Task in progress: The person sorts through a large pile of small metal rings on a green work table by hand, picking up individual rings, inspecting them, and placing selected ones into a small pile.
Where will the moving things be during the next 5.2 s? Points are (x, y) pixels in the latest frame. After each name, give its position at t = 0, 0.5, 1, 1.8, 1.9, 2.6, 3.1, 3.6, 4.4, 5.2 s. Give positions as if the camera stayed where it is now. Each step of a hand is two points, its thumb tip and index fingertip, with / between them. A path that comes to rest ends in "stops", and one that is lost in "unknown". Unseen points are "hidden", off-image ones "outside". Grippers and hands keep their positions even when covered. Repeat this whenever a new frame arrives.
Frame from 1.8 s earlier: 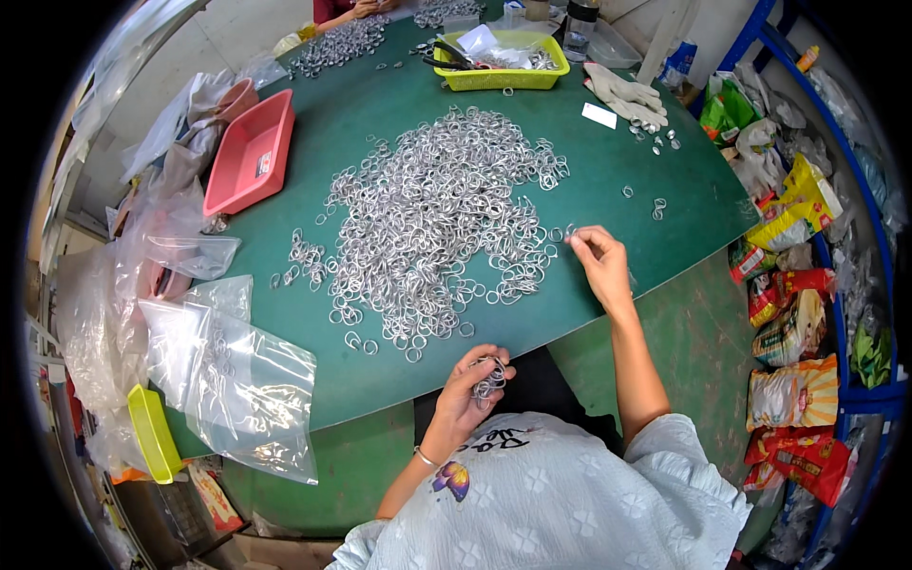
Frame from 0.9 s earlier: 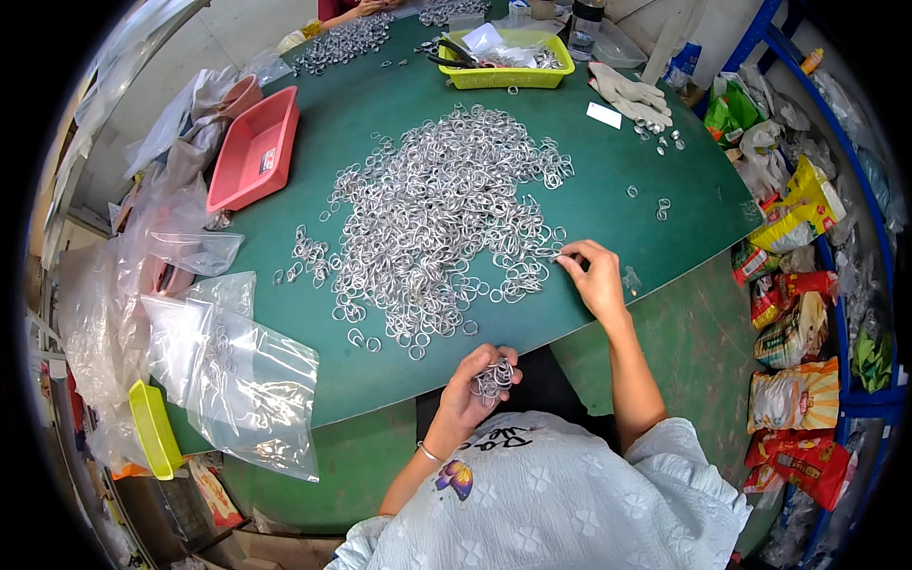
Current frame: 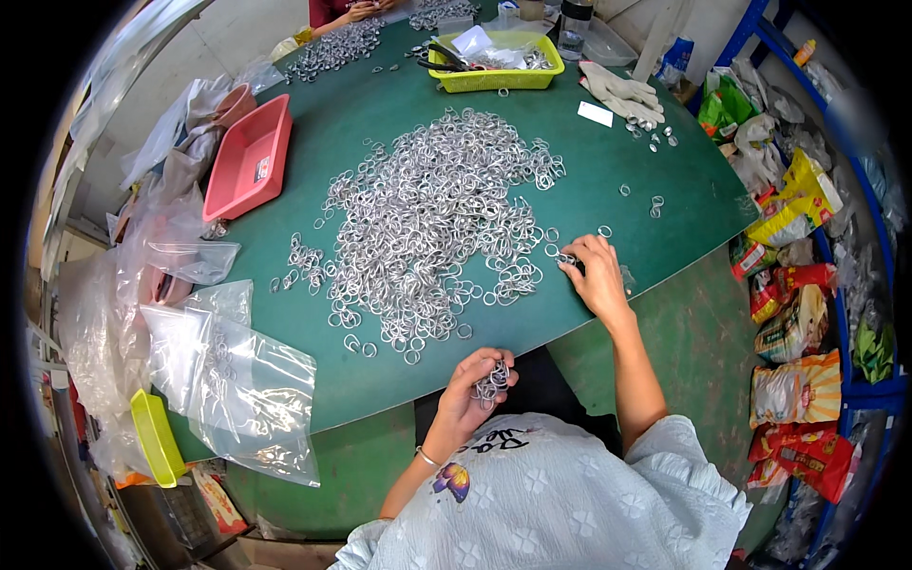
bunch of metal rings: (492, 382) (494, 372) (494, 366) (489, 374) (489, 377) (484, 386) (483, 377) (371, 438) (269, 396) hidden
clear zip bag: (252, 399) (252, 399) (252, 399) (252, 399) (252, 399) (252, 399) (252, 399) (252, 399) (236, 436) (236, 381)
small cluster of metal rings: (567, 259) (527, 289) (497, 329) hidden hidden hidden hidden hidden hidden hidden
left hand: (488, 360)/(497, 359) (492, 347)/(500, 335) (493, 341)/(504, 338) (480, 351)/(496, 357) (484, 355)/(500, 360) (494, 369)/(502, 362) (469, 340)/(485, 343) (349, 419)/(361, 417) (245, 393)/(251, 387) (309, 375)/(302, 366)
right hand: (563, 268)/(567, 248) (531, 293)/(522, 279) (511, 329)/(492, 316) (511, 336)/(508, 332) (510, 336)/(508, 335) (507, 333)/(509, 332) (485, 368)/(487, 352) (411, 379)/(395, 365) (251, 375)/(247, 376) (215, 305)/(211, 307)

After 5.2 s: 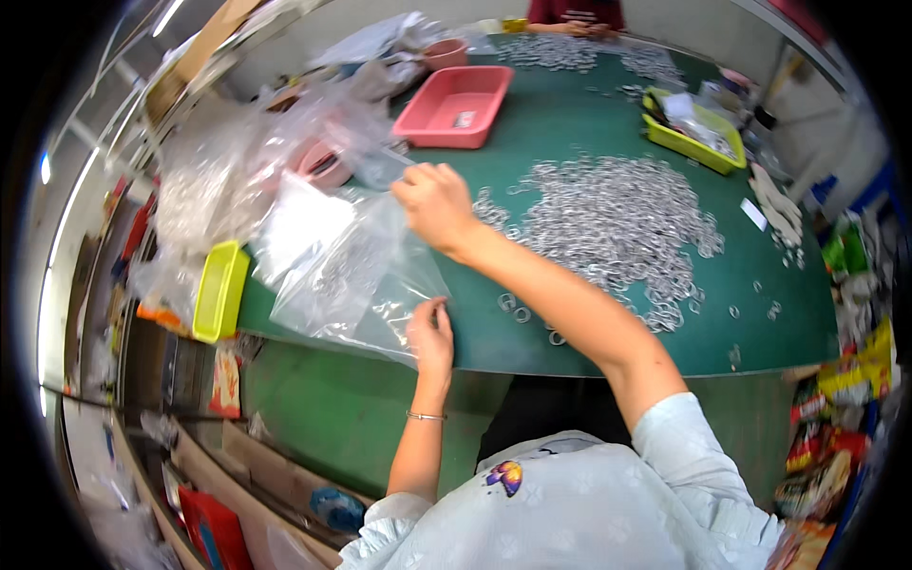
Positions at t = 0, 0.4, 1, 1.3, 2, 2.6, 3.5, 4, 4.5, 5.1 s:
clear zip bag: (368, 278) (400, 292) stops
single metal ring: hidden hidden hidden hidden hidden hidden hidden (682, 277) (696, 279) (732, 308)
left hand: (447, 309)/(443, 298) (500, 325)/(501, 306) (458, 464)/(458, 468) (461, 458)/(463, 465) (471, 440)/(473, 446) (471, 432)/(473, 438) (568, 330)/(596, 311) (542, 292)/(548, 271) (574, 325)/(583, 303) (632, 337)/(643, 314)
right hand: (412, 197)/(407, 197) (541, 307)/(533, 281) (601, 466)/(600, 466) (602, 455)/(605, 456) (624, 434)/(626, 436) (634, 412)/(635, 414) (613, 300)/(611, 275) (681, 284)/(688, 281) (696, 290)/(689, 289) (726, 321)/(729, 320)

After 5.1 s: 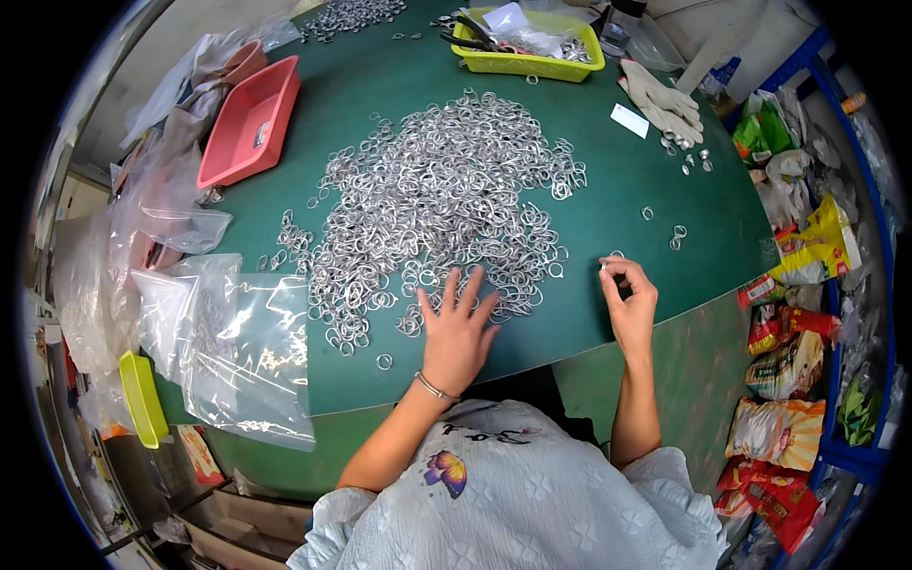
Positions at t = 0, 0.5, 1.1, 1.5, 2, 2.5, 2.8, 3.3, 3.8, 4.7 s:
single metal ring: (604, 264) (615, 258) (618, 257) stops
small handful of metal rings: hidden hidden hidden (578, 236) (529, 290) (507, 308) (502, 322) (508, 326) (509, 327) (508, 306)
left hand: (485, 325)/(489, 297) (496, 296)/(499, 268) (454, 301)/(463, 284) (444, 311)/(449, 302) (522, 303)/(523, 284) (507, 307)/(520, 290) (505, 313)/(518, 295) (502, 300)/(525, 310) (511, 317)/(521, 283) (499, 307)/(508, 293)
right hand: (607, 272)/(611, 269) (614, 264)/(616, 250) (579, 253)/(586, 230) (577, 246)/(573, 242) (541, 296)/(535, 292) (530, 276)/(524, 277) (562, 224)/(557, 217) (559, 246)/(555, 232) (556, 268)/(542, 262) (536, 297)/(531, 306)

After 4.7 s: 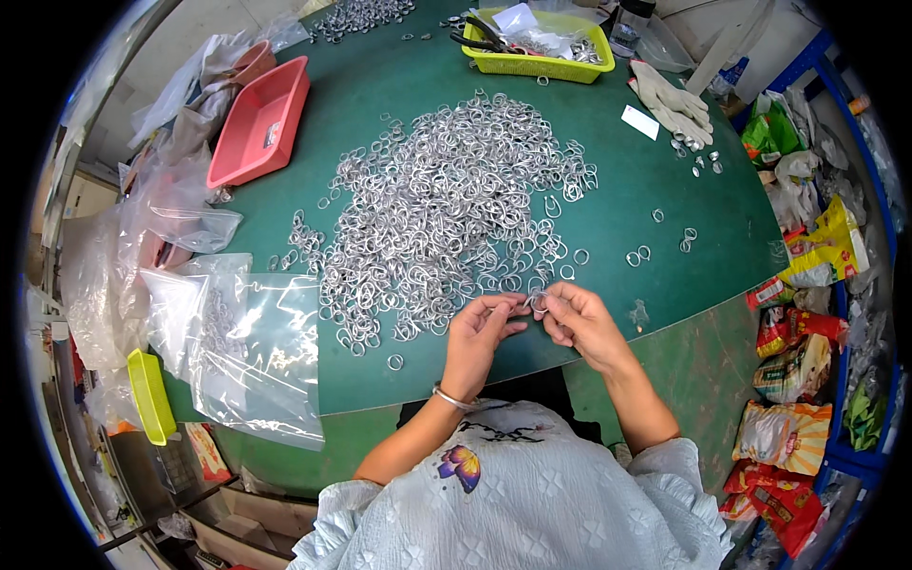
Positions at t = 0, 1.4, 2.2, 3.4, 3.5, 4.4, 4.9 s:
small handful of metal rings: (519, 308) (513, 322) (516, 329) (504, 343) (506, 342) (508, 351) (496, 342)
left hand: (509, 309)/(518, 295) (507, 306)/(523, 296) (515, 314)/(533, 294) (507, 305)/(529, 297) (507, 301)/(529, 295) (518, 317)/(535, 319) (503, 306)/(519, 300)
right hand: (546, 299)/(542, 308) (546, 275)/(553, 260) (566, 215)/(563, 203) (541, 265)/(549, 261) (537, 277)/(544, 271) (529, 245)/(535, 246) (525, 245)/(530, 243)

